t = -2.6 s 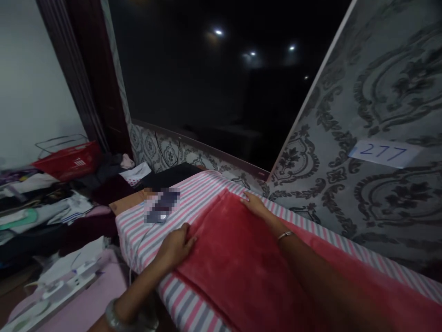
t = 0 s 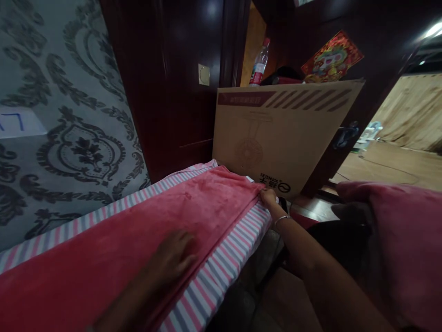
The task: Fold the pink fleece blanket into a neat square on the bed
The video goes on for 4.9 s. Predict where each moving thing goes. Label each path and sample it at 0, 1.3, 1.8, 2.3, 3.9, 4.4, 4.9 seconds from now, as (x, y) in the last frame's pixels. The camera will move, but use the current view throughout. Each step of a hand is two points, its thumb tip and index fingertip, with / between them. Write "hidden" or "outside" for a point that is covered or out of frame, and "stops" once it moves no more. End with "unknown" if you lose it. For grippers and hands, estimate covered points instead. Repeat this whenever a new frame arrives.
pink fleece blanket: hidden hidden (144, 252) (147, 247) (153, 237) stops
left hand: (191, 253)/(194, 243) (210, 252)/(212, 246) unknown

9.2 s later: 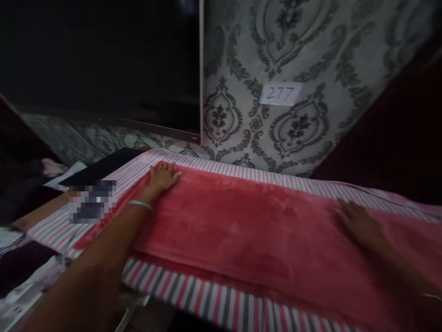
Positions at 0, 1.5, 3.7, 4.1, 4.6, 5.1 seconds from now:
pink fleece blanket: (304, 244) (290, 222) (309, 220) (308, 225) (301, 224) (297, 230)
left hand: (182, 175)/(177, 166) (290, 209)/(289, 195) (279, 209)/(277, 195) (280, 211)/(278, 197) (282, 212)/(280, 197) (295, 214)/(292, 198)
right hand: (330, 209)/(324, 199) (435, 241)/(433, 229) outside (360, 212)/(349, 197) (435, 217)/(437, 212) outside

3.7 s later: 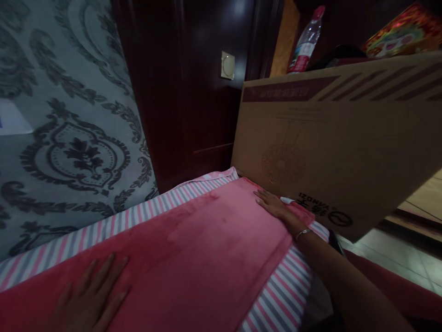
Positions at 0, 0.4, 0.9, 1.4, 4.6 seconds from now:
pink fleece blanket: (162, 267) (160, 278) (160, 277) (152, 299) outside
left hand: (119, 293)/(122, 264) (119, 296)/(121, 266) (121, 296)/(123, 266) (128, 290)/(129, 261) unknown
right hand: (257, 201)/(255, 193) (192, 221)/(185, 210) (229, 188)/(230, 182) (252, 201)/(250, 194) outside

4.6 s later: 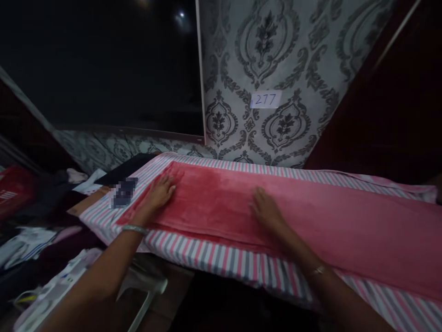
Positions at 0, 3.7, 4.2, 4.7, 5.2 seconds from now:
pink fleece blanket: (304, 217) hidden (313, 219) (313, 218) (323, 220)
right hand: (250, 203)/(250, 191) (318, 232)/(316, 220) (250, 185)/(253, 179) (251, 181)/(251, 169) (260, 188)/(260, 177)

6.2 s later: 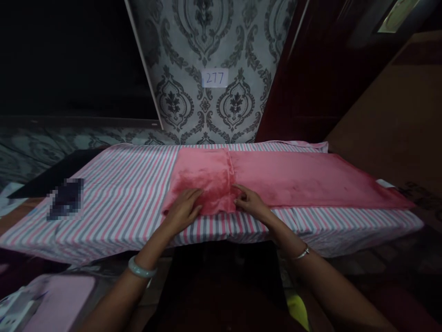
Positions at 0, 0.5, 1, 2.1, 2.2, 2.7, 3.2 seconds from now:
left hand: (200, 205)/(204, 193) (196, 207)/(200, 197) (186, 206)/(188, 197) (170, 207)/(179, 205) (171, 206)/(179, 204) (197, 172)/(203, 172) (224, 145)/(221, 144)
right hand: (233, 201)/(229, 186) (232, 195)/(227, 188) (233, 181)/(230, 177) (230, 208)/(224, 198) (231, 205)/(222, 199) (233, 208)/(224, 202) (228, 206)/(224, 200)

